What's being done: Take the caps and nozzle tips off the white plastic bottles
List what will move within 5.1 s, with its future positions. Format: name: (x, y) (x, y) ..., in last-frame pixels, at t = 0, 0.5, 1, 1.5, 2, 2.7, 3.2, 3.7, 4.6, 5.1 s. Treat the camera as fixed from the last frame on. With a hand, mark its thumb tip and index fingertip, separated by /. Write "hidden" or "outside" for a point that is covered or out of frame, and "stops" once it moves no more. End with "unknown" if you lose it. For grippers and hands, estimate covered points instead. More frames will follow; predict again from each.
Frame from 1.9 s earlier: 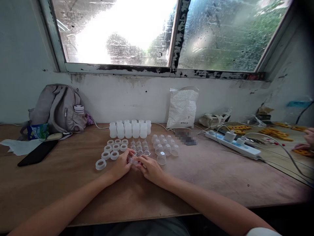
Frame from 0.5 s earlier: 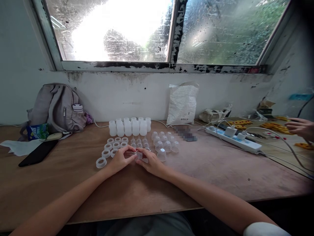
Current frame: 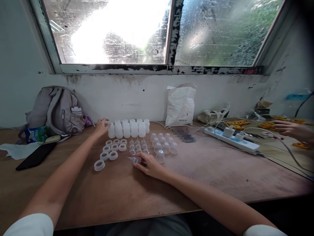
white plastic bottle: (111, 131) (109, 124) (128, 152) (142, 160) (137, 164) (134, 166) (135, 167) (135, 164) (137, 167) (137, 166)
screw collar with clear nozzle tip: (136, 160) (136, 160) (141, 150) stops
left hand: (110, 124)/(109, 121) (107, 119)/(107, 118) (125, 144)/(126, 143) (148, 170)/(149, 152) (145, 170)/(145, 163) (139, 169)/(143, 165) (141, 170)/(145, 167) (141, 166)/(143, 164) (144, 171)/(145, 167) (144, 171)/(144, 166)
right hand: (136, 165)/(134, 157) (136, 166)/(134, 157) (141, 156)/(140, 147) (143, 154)/(142, 146) (145, 153)/(141, 146) (146, 155)/(139, 146) (143, 153)/(145, 152) (145, 151)/(141, 148) (144, 154)/(141, 149) (145, 156)/(140, 145)

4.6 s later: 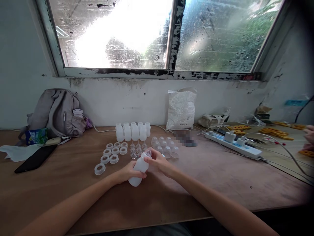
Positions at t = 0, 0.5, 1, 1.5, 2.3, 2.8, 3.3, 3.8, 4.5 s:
white plastic bottle: (139, 171) (138, 171) (139, 170) (138, 169) (141, 167) (146, 180) (141, 165) (134, 157) (139, 160)
screw collar with clear nozzle tip: (147, 155) (145, 155) (145, 155) (145, 154) (145, 153) (150, 157) (147, 155) (137, 145) (145, 149)
clear dome cap: (163, 160) (163, 160) (163, 160) (163, 160) (163, 160) (163, 160) (163, 160) (163, 160) (155, 151)
left hand: (145, 176)/(146, 171) (146, 175)/(146, 171) (146, 174)/(146, 170) (146, 175)/(145, 170) (146, 174)/(146, 166) (154, 187)/(153, 183) (147, 173)/(144, 159) (142, 162)/(138, 153) (144, 165)/(141, 155)
right hand: (146, 158)/(143, 153) (147, 160)/(142, 149) (146, 157)/(142, 150) (147, 159)/(142, 151) (145, 157)/(141, 156) (143, 161)/(143, 162) (139, 155)/(141, 156) (151, 148)/(149, 147) (155, 150)/(153, 148)

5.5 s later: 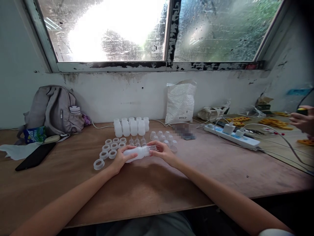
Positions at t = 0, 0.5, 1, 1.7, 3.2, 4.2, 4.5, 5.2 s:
white plastic bottle: (134, 155) (138, 161) (137, 168) (138, 175) (146, 165) (141, 170) (142, 169) (142, 164)
screw collar with clear nozzle tip: (146, 151) (152, 160) (152, 169) (154, 175) (158, 160) (154, 168) (155, 167) (153, 155)
clear dome cap: (152, 149) (158, 160) (159, 170) (161, 175) (163, 159) (160, 168) (161, 167) (158, 151)
left hand: (137, 154)/(137, 149) (142, 163)/(140, 157) (140, 166)/(141, 162) (134, 170)/(139, 172) (146, 171)/(147, 159) (145, 176)/(144, 164) (147, 175)/(146, 163) (142, 163)/(145, 161)
right hand: (151, 152)/(148, 146) (153, 146)/(148, 153) (152, 153)/(151, 162) (150, 158)/(152, 169) (155, 140)/(154, 149) (149, 153)/(154, 163) (151, 150)/(154, 160) (158, 142)/(155, 148)

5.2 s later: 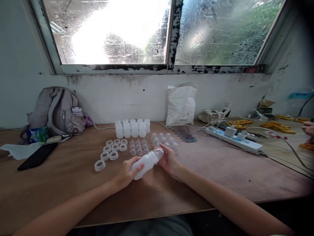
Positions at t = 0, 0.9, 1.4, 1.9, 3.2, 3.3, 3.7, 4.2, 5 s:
white plastic bottle: (143, 166) (109, 125) (109, 130) (112, 131) stops
screw collar with clear nozzle tip: (154, 157) (106, 116) (108, 124) (111, 124) stops
clear dome cap: (159, 153) (104, 113) (107, 121) (110, 121) stops
translucent screw collar ring: (100, 166) (100, 166) (100, 166) (100, 166) (140, 161) (141, 161) (139, 154) (141, 157) (139, 158)
clear nozzle tip: (146, 151) (146, 151) (146, 151) (146, 151) (145, 152) (145, 151) (146, 154) (143, 161) (141, 160)
left hand: (143, 165)/(146, 162) (115, 126)/(110, 126) (114, 134)/(109, 131) (116, 131)/(110, 127) (142, 167)/(143, 153) (143, 168)/(142, 154) (138, 159)/(138, 152) (141, 162)/(139, 155) (143, 164)/(141, 151)
right hand: (159, 144)/(156, 150) (154, 148)/(151, 156) (153, 148)/(150, 157) (152, 150)/(150, 157) (147, 155)/(145, 154) (147, 155)/(145, 154) (145, 159)/(144, 158) (148, 155)/(147, 155) (142, 154)/(142, 156)

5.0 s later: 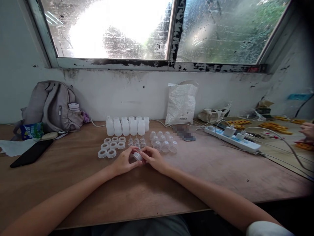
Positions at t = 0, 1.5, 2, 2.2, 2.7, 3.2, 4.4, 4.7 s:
clear nozzle tip: (139, 159) (137, 157) (138, 159) (139, 161) (139, 162) (139, 164) (138, 150) (138, 151)
left hand: (141, 163)/(140, 150) (135, 153)/(136, 151) (138, 156)/(136, 155) (137, 160)/(136, 156) (137, 159)/(136, 157) (137, 162)/(137, 161) (120, 122)/(119, 122) (117, 120)/(117, 122)
right hand: (141, 152)/(141, 155) (142, 151)/(140, 146) (141, 160)/(137, 153) (143, 160)/(137, 155) (142, 160)/(137, 156) (141, 162)/(138, 160) (141, 158)/(138, 148) (140, 158)/(138, 149)

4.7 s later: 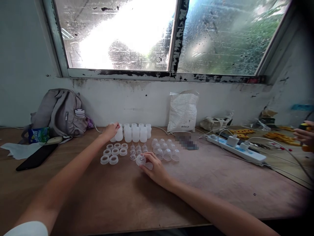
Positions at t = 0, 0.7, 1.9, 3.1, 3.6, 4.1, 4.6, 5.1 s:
white plastic bottle: (119, 133) (146, 161) (146, 164) (145, 165) (145, 166) (145, 166) (148, 173) (146, 155)
translucent screw collar ring: (140, 160) (153, 148) (147, 154) (146, 155) (147, 155) (150, 154) (152, 153) (151, 144)
clear nozzle tip: (140, 158) (155, 146) (147, 150) (146, 152) (147, 151) (152, 150) (154, 146) (154, 140)
left hand: (120, 127)/(120, 128) (145, 154)/(147, 155) (153, 172)/(152, 158) (152, 171)/(152, 157) (152, 172)/(152, 158) (152, 172)/(151, 160) (151, 172)/(156, 172) (148, 162)/(148, 153)
right hand: (142, 166)/(141, 156) (154, 150)/(154, 146) (149, 158)/(147, 148) (145, 162)/(147, 152) (147, 160)/(145, 152) (149, 158)/(146, 150) (147, 150)/(144, 152) (144, 144)/(145, 144)

